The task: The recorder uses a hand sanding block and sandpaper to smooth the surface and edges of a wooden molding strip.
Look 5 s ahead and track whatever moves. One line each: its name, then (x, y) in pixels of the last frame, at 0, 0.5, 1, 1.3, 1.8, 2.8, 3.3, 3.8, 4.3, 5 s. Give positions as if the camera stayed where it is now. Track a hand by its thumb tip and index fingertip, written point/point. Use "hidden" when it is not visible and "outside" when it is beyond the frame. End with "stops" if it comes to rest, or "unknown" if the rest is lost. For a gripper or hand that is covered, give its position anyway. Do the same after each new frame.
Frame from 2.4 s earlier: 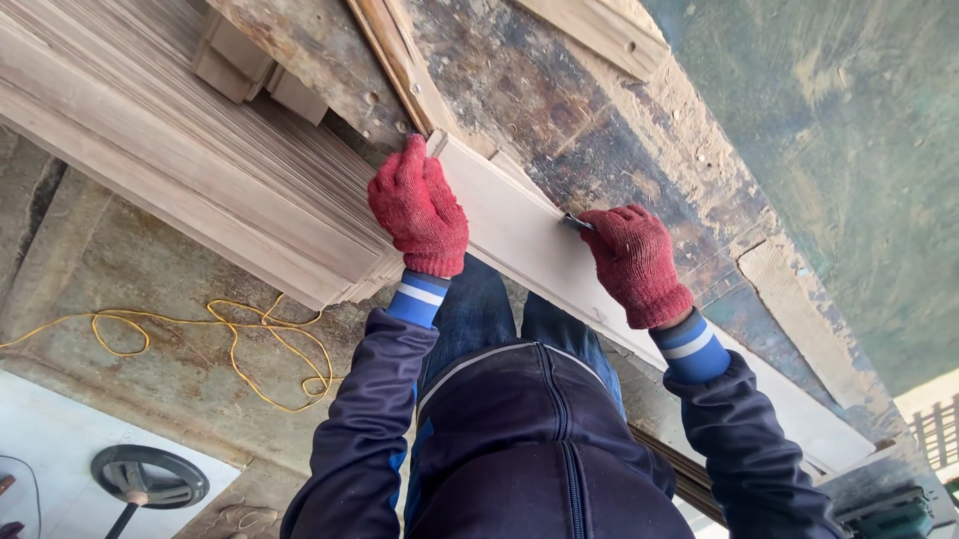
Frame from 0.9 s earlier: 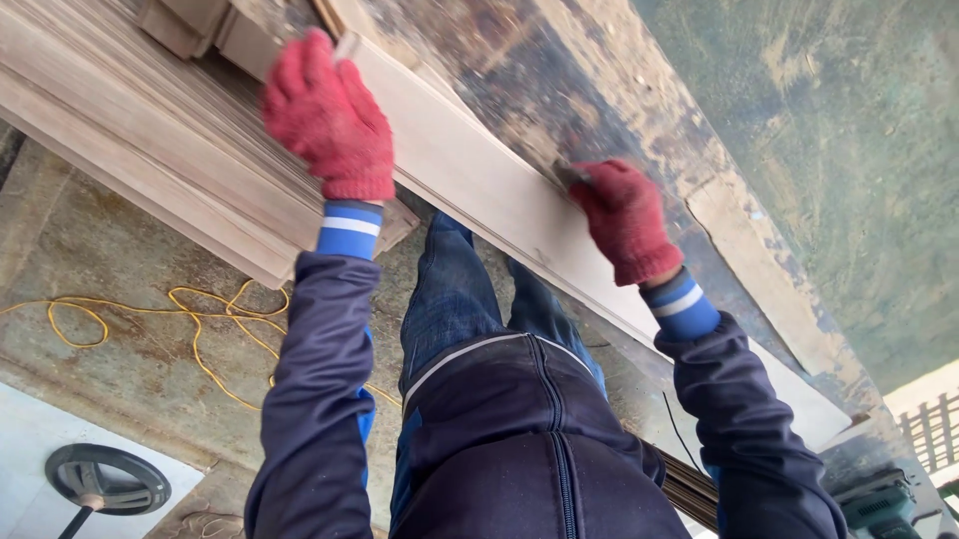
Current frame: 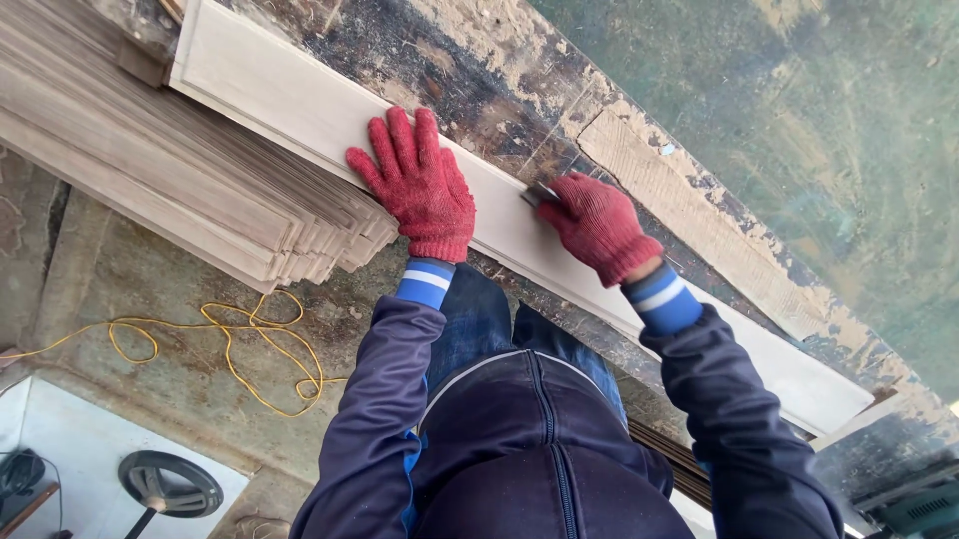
long pale wooden molding strip: (502, 217) (472, 193) (472, 195) (464, 194) (458, 192) (561, 228) (600, 229) (609, 233) (632, 233) (695, 279)
folded gray-blue sandpaper: (541, 196) (559, 194) (483, 153) (476, 144) (486, 149) (740, 270) (705, 253) (723, 265) (777, 284) (812, 326)
left hand: (449, 149)/(424, 108) (419, 87)/(411, 83) (401, 114)/(354, 76) (399, 112)/(355, 74) (397, 111)/(352, 73) (480, 126)/(447, 85) (607, 175)/(598, 131) (612, 178)/(600, 135) (633, 169)/(610, 128) (711, 230)/(740, 191)
right hand: (539, 205)/(550, 197) (565, 209)/(563, 198) (495, 169)/(482, 152) (486, 157)/(475, 142) (490, 155)/(496, 157) (727, 276)/(731, 265) (708, 258)/(706, 250) (722, 271)/(723, 264) (785, 289)/(784, 285) (819, 328)/(815, 326)

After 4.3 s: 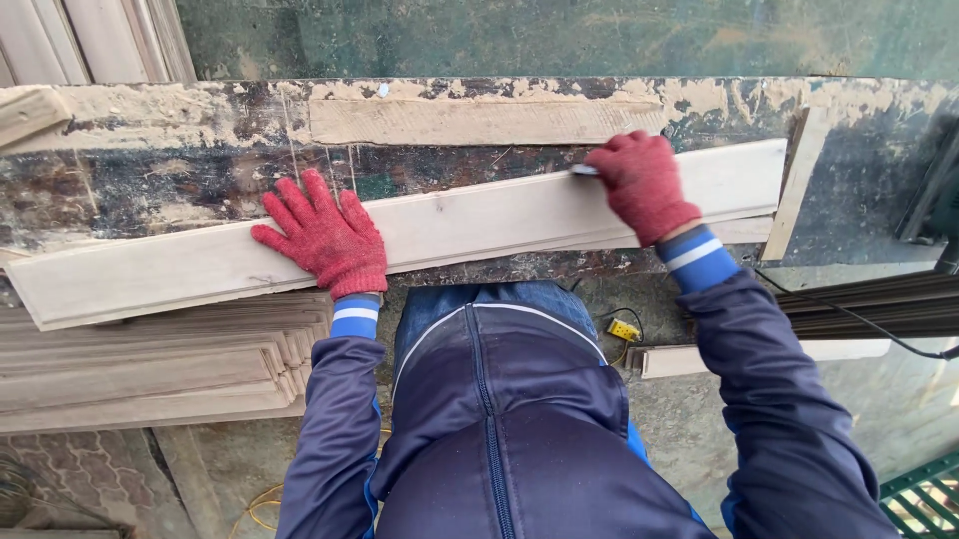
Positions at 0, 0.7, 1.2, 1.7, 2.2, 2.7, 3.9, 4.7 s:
long pale wooden molding strip: (408, 231) (488, 228) (495, 236) (487, 237) (498, 232) (495, 234) stops
folded gray-blue sandpaper: (584, 171) (662, 177) (708, 178) (643, 183) (718, 165) (676, 177) (781, 158) (780, 143)
left hand: (350, 191)/(311, 175) (470, 180)/(432, 146) (566, 181)/(520, 154) stops
right hand: (596, 170)/(588, 168) (672, 174)/(664, 175) (712, 179)/(711, 174) (666, 178)/(663, 178) (737, 160)/(733, 159) (692, 174)/(689, 172) (791, 159)/(791, 156) (778, 148)/(774, 147)

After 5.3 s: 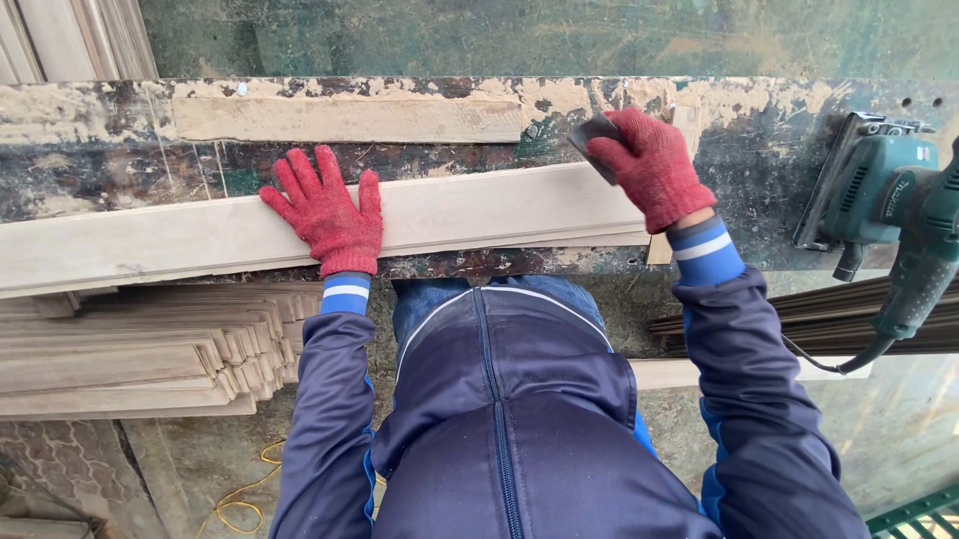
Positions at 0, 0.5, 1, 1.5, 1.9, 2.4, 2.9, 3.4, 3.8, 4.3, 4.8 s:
long pale wooden molding strip: (285, 231) (284, 225) (261, 239) (277, 239) (263, 234) (267, 232) (265, 242) (239, 256) (216, 262) (208, 262) (207, 265)
folded gray-blue sandpaper: (595, 139) (568, 186) (537, 186) (463, 189) (423, 209) (470, 214) (410, 208) (292, 247) (236, 252) (286, 247) (274, 252)
left hand: (373, 173)/(322, 150) (371, 174)/(321, 151) (362, 182)/(315, 154) (102, 231)/(48, 211) (98, 224)/(58, 200) (98, 226)/(51, 201) (108, 225)/(60, 207) (112, 229)/(65, 212) (107, 228)/(60, 210) (101, 230)/(54, 211) (96, 231)/(50, 212)
right hand: (580, 148)/(590, 134) (533, 222)/(551, 211) (482, 241)/(502, 184) (412, 219)/(443, 174) (377, 236)/(405, 194) (414, 255)/(441, 203) (375, 282)/(376, 218) (293, 281)/(271, 260) (241, 289)/(205, 261) (290, 282)/(254, 259) (281, 290)/(242, 268)

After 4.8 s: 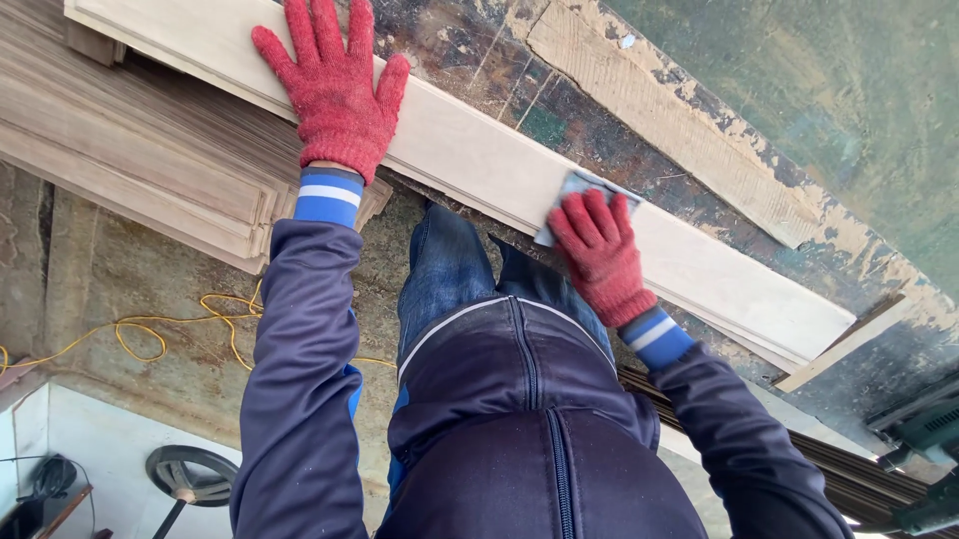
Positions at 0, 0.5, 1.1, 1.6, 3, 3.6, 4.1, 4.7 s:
long pale wooden molding strip: (494, 171) (496, 169) (467, 201) (382, 160) (478, 139) (524, 170) (553, 182) (553, 198)
folded gray-blue sandpaper: (587, 207) (561, 207) (396, 139) (164, 38) outside (305, 76) (554, 183) (440, 150)
left hand: (403, 56)/outside (409, 62)/outside outside/(31, 16) (71, 24)/(87, 68) (82, 21)/(110, 54) (92, 21)/(116, 51) (129, 34)/(145, 58) (126, 33)/(140, 50)
right hand: (552, 242)/(546, 204) (534, 244)/(524, 205) (388, 194)/(362, 147) (148, 87)/(132, 53) (121, 49)/(88, 4) (272, 105)/(265, 80) (503, 203)/(510, 178) (403, 177)/(397, 147)

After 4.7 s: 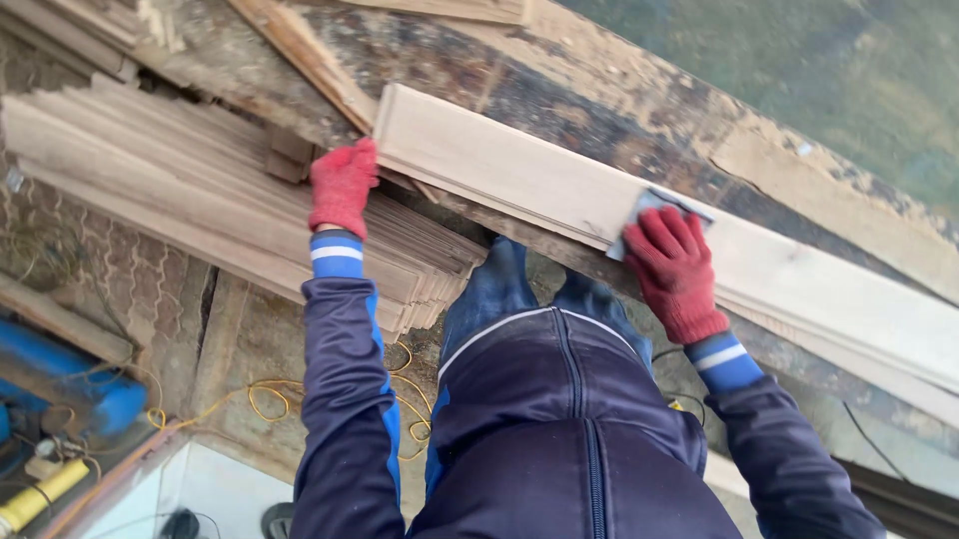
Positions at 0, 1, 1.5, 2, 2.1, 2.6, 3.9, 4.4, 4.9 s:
long pale wooden molding strip: (719, 255) (619, 234) (613, 235) (609, 247) (608, 244) (615, 237) (646, 221) (685, 231) (707, 241)
folded gray-blue sandpaper: (658, 226) (359, 125) (374, 135) (374, 142) (369, 136) (389, 150) (406, 133) (582, 196) (614, 206)
left hand: (362, 142)/(367, 152) (345, 154)/(355, 171) (340, 150)/(351, 167) (340, 151)/(352, 166) (338, 149)/(350, 164) (340, 150)/(350, 165) (345, 148)/(353, 164) (346, 144)/(355, 157) (352, 145)/(339, 143)
right hand: (617, 248)/(618, 225) (350, 183)/(339, 148) (363, 188)/(345, 154) (355, 185)/(345, 160) (344, 179)/(339, 156) (362, 181)/(357, 166) (369, 164)/(370, 141) (540, 219)/(549, 200) (579, 233)/(584, 214)

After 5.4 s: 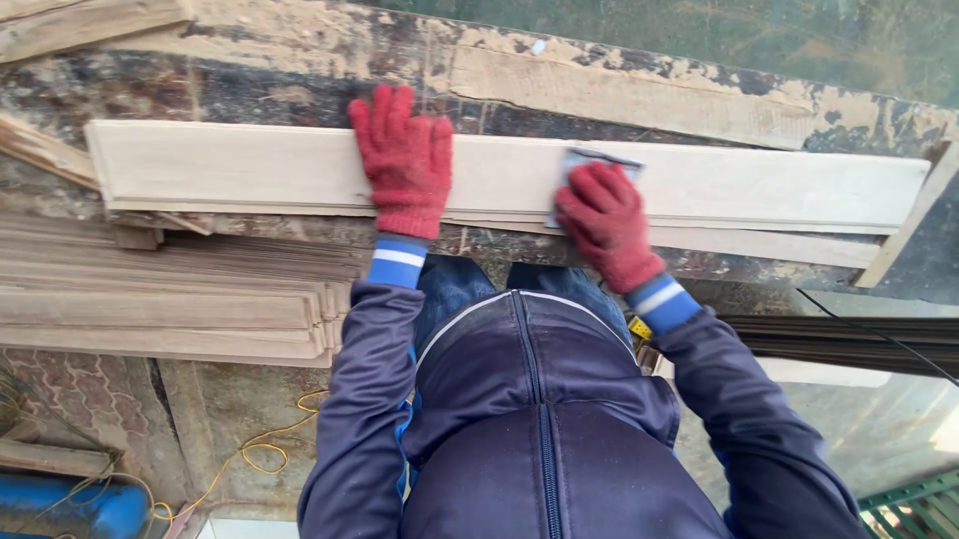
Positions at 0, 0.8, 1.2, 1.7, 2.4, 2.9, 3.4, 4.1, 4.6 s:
long pale wooden molding strip: (509, 178) (517, 176) (516, 178) (515, 182) (659, 184) (664, 179) (661, 182) (635, 195) (599, 201)
folded gray-blue sandpaper: (593, 184) (528, 176) (704, 191) (765, 211) (879, 208) (853, 204) (890, 208) (940, 217) outside
left hand: (444, 121)/(428, 131) (445, 115)/(433, 127) (442, 115)/(428, 134) (452, 119)/(438, 133) (740, 148)/(728, 144) (741, 144)/(729, 142) (747, 144)/(733, 143) (704, 242)/(723, 146) (651, 222)/(615, 166)
right hand: (554, 219)/(552, 194) (511, 209)/(511, 173) (654, 215)/(673, 187) (727, 232)/(739, 202) (842, 227)/(857, 200) (822, 225)/(838, 198) (854, 227)/(870, 202) (893, 232)/(918, 209) outside

